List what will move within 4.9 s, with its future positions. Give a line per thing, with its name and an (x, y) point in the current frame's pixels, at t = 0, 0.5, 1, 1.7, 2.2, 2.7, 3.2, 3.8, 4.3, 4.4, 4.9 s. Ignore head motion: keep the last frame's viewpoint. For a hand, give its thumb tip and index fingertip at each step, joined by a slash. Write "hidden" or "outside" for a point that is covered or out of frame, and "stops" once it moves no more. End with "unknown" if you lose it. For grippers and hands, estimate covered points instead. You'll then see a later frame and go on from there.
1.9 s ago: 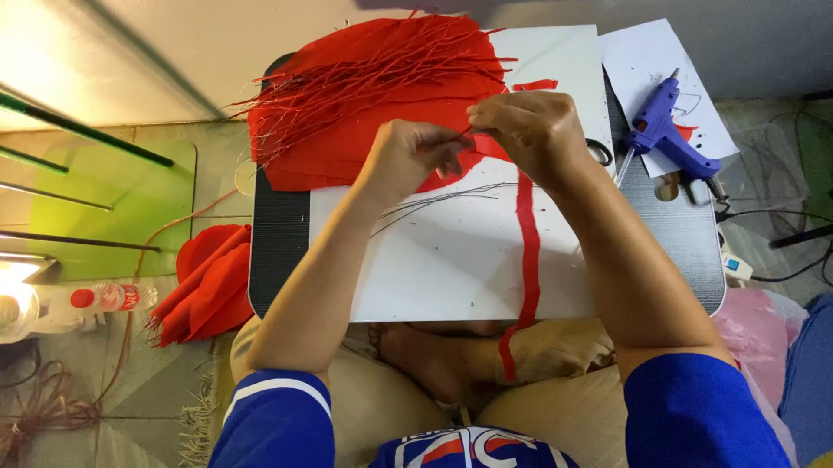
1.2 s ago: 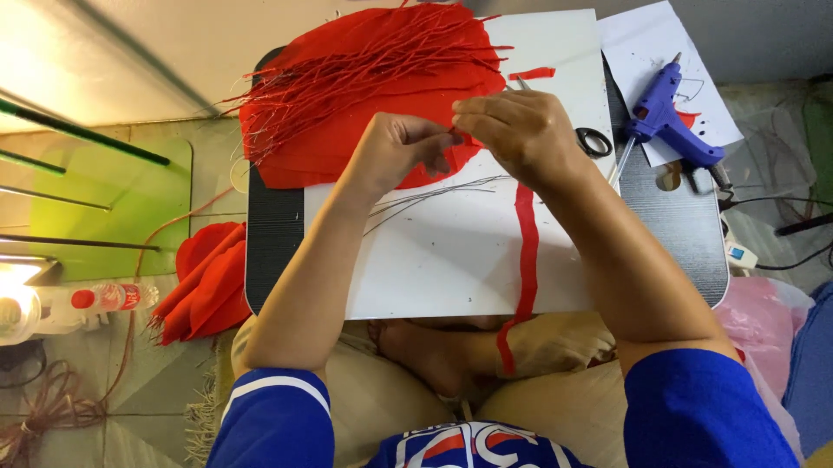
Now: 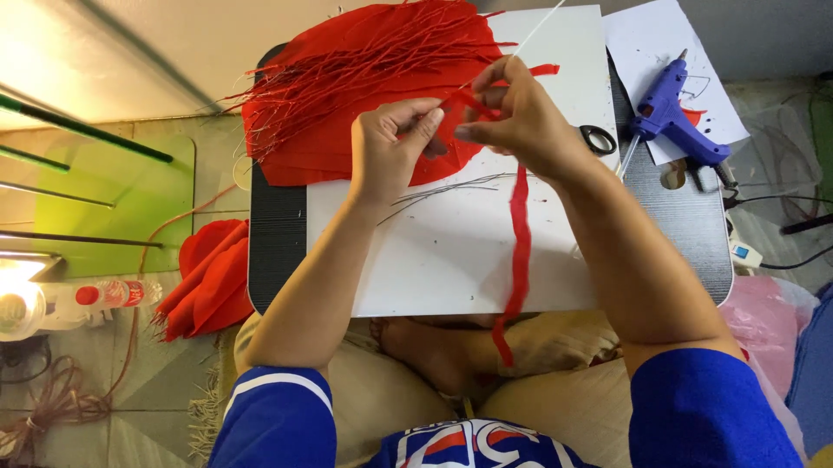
thin wire partly wrapped in red: (466, 85) (460, 94) (463, 110) (467, 111) (449, 136) (463, 119) (457, 119) (466, 104) (460, 123) (460, 120) (472, 101)
long red fabric strip: (521, 214) (525, 218) (528, 217) (542, 206) (515, 221) (524, 212) (521, 210) (531, 203) (509, 209) (514, 209) (532, 203)
left hand: (439, 120)/(445, 104) (438, 119)/(445, 113) (448, 121)/(457, 109) (453, 136)/(449, 135) (441, 149)/(460, 155) (449, 127)/(463, 129) (455, 134)/(451, 130) (419, 129)/(424, 127) (435, 129)/(457, 147) (439, 141)/(458, 146) (428, 128)/(445, 124)
right hand: (463, 137)/(480, 89) (480, 104)/(453, 98) (480, 98)/(483, 104) (487, 91)/(486, 97) (454, 128)/(454, 133) (470, 105)/(470, 111) (472, 109)/(471, 114) (491, 96)/(480, 97) (467, 105)/(472, 119) (469, 99)/(471, 112) (490, 85)/(492, 92)

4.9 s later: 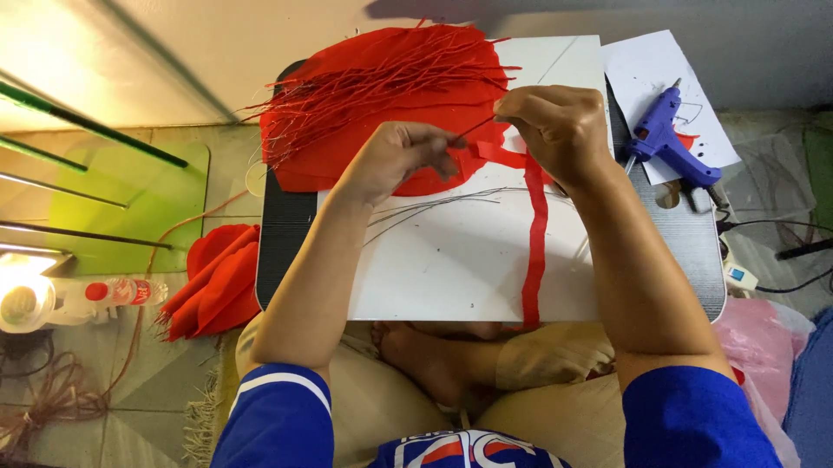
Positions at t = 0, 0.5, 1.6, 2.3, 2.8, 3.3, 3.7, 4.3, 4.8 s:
thin wire partly wrapped in red: (485, 121) (491, 114) (486, 123) (469, 131) (489, 111) (478, 121) (481, 132) (469, 141) (457, 103)
long red fabric strip: (540, 218) (539, 218) (525, 222) (514, 215) (497, 226) (495, 225) (512, 225) (513, 237) (507, 227)
left hand: (443, 144)/(459, 142) (445, 160)/(452, 154) (442, 150)/(464, 165) (456, 149)/(463, 140) (459, 146)/(463, 136) (456, 150)/(460, 141) (461, 160)/(467, 158) (459, 156)/(463, 150) (439, 139)/(444, 127)
right hand: (503, 107)/(505, 113) (510, 101)/(512, 104) (506, 109)/(504, 117) (470, 117)/(472, 123) (535, 111)/(544, 74) (472, 144)/(466, 97) (482, 134)/(470, 134) (480, 141)/(481, 146) (485, 126)/(497, 117)

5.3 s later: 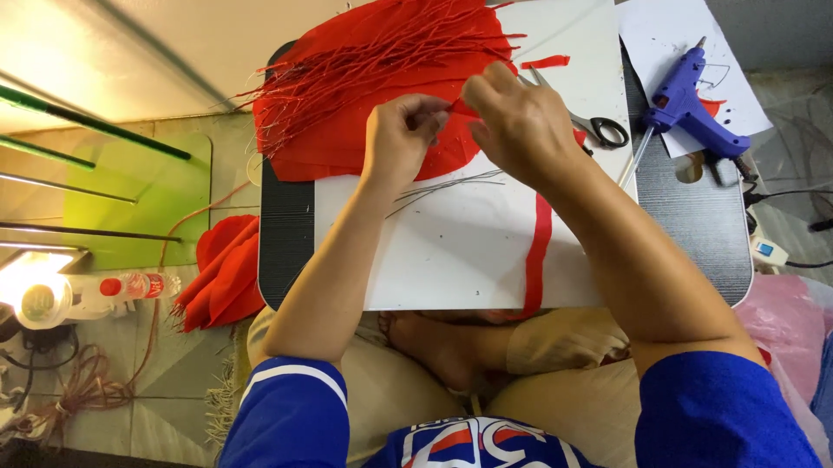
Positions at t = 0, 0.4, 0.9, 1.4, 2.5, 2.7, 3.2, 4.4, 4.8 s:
thin wire partly wrapped in red: (456, 103) (461, 113) (468, 110) (471, 119) (472, 107) (471, 102) (471, 83) (444, 104) (454, 96)
long red fabric strip: (543, 221) (556, 225) (556, 215) (559, 216) (575, 219) (559, 218) (550, 236) (496, 234) (506, 233)
left hand: (444, 122)/(450, 112) (449, 130)/(454, 123) (447, 123)/(462, 126) (459, 133)/(453, 131) (425, 137)/(422, 128) (412, 97)/(409, 100) (455, 73)/(456, 60) (439, 68)/(441, 51) (448, 83)/(449, 68)
right hand: (482, 116)/(478, 101) (479, 108)/(463, 103) (485, 95)/(479, 99) (496, 105)/(489, 105) (503, 95)/(494, 95) (483, 101)/(489, 103) (477, 91)/(488, 94) (452, 121)/(457, 122) (458, 122)/(462, 123)

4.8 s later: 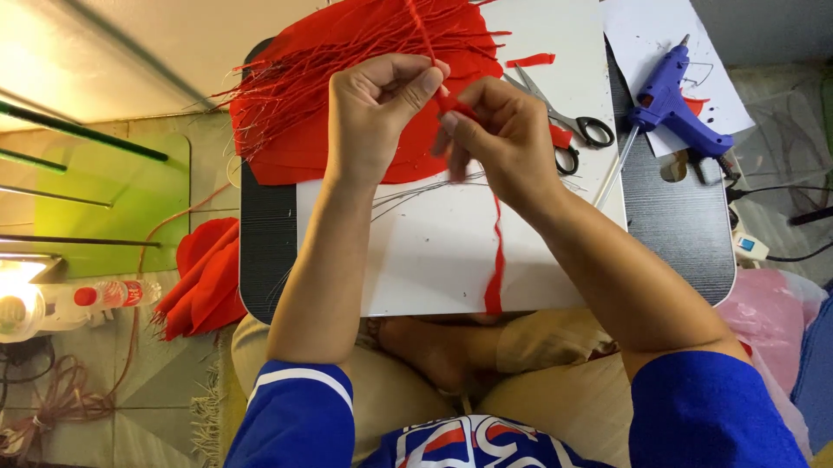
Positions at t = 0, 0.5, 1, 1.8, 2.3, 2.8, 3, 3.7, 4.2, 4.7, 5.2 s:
thin wire partly wrapped in red: (444, 94) (448, 93) (451, 112) (446, 98) (439, 100) (425, 127) (421, 130) (415, 136) (414, 141) (407, 152) (407, 147)
long red fabric strip: (498, 231) (496, 226) (528, 228) (497, 231) (505, 243) (495, 230) (494, 232) (479, 240) (478, 230) (477, 229) (484, 237)
left hand: (438, 80)/(439, 65) (441, 77)/(446, 74) (445, 97)/(446, 98) (439, 83)/(444, 63) (432, 84)/(439, 68) (348, 36)/(385, 37) (336, 35)/(370, 35) (344, 42)/(365, 39) (340, 46)/(360, 47) (377, 58)/(392, 55) (360, 59)/(365, 60)
right hand: (449, 120)/(453, 121) (461, 101)/(471, 105) (467, 105)/(468, 117) (448, 114)/(464, 124) (450, 100)/(450, 120) (429, 140)/(443, 153) (428, 143)/(440, 156) (420, 148)/(429, 168) (428, 146)/(437, 159) (420, 162)/(417, 154) (417, 155)/(423, 158)

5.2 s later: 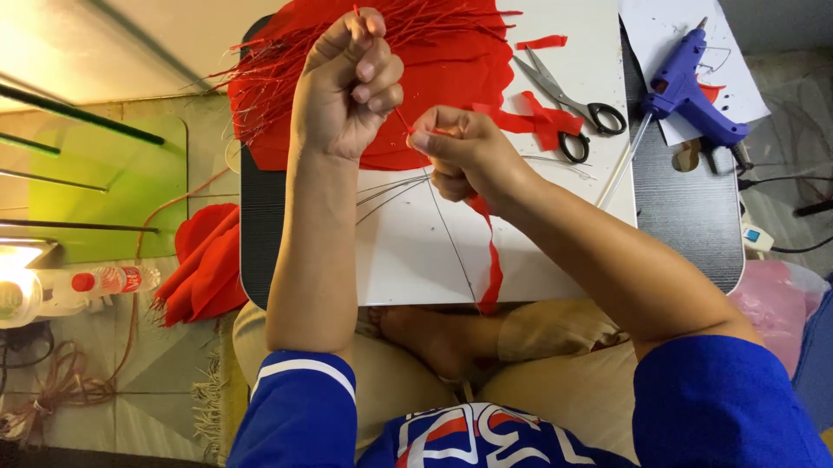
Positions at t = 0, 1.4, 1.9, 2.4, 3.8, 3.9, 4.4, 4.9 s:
thin wire partly wrapped in red: (409, 129) (444, 92) (444, 96) (442, 101) (426, 92) (416, 89) (446, 91) (464, 87)
long red fabric strip: (488, 224) (511, 218) (495, 215) (501, 209) (466, 208) (439, 208) (435, 209) (451, 206)
left hand: (360, 33)/(365, 34) (444, 73)/(443, 67) (449, 92)/(445, 64) (439, 91)/(445, 69) (427, 64)/(428, 57) (414, 61)/(414, 49) (442, 72)/(437, 50) (452, 86)/(454, 63)
right hand: (420, 137)/(426, 141) (454, 96)/(450, 110) (443, 99)/(453, 119) (445, 112)/(451, 122) (476, 70)/(439, 119) (451, 99)/(425, 115) (455, 105)/(454, 117) (476, 102)/(472, 112)

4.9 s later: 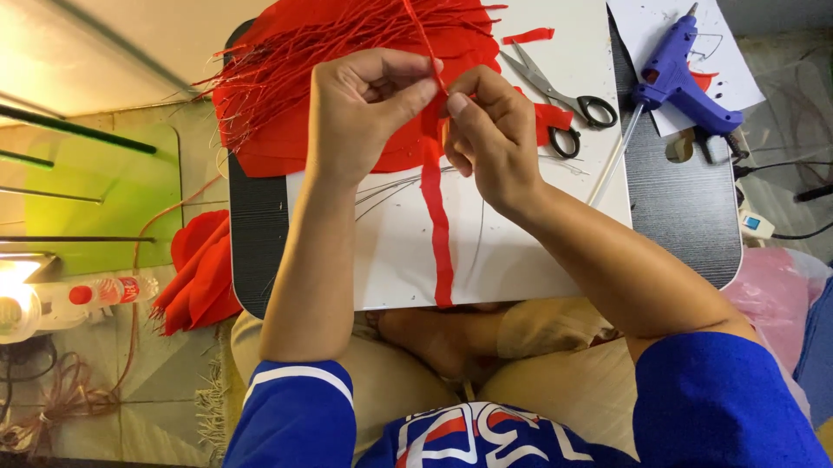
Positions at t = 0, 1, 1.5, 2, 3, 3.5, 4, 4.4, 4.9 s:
thin wire partly wrapped in red: (444, 88) (448, 82) (456, 75) (458, 68) (437, 61) (442, 79) (452, 82) (453, 90) (459, 94)
long red fabric strip: (436, 208) (443, 207) (459, 201) (460, 197) (457, 195) (457, 204) stops
blue-purple hot glue gun: (672, 72) (672, 72) (672, 72) (672, 72) (672, 72) (659, 77) (719, 47) (597, 103) (561, 125)
left hand: (432, 88)/(432, 65) (445, 105)/(444, 90) (455, 108)/(451, 84) (436, 82)/(439, 60) (416, 62)/(422, 55) (425, 72)/(429, 69) (436, 77)/(440, 75) (440, 85)/(441, 82) (447, 88)/(447, 83)
right hand: (456, 103)/(453, 113) (461, 92)/(467, 108) (469, 82)/(475, 82) (475, 80)/(479, 79) (507, 29)/(485, 17) (661, 116)/(691, 82) (683, 82)/(724, 45) (597, 149)/(572, 110) (542, 155)/(550, 139)

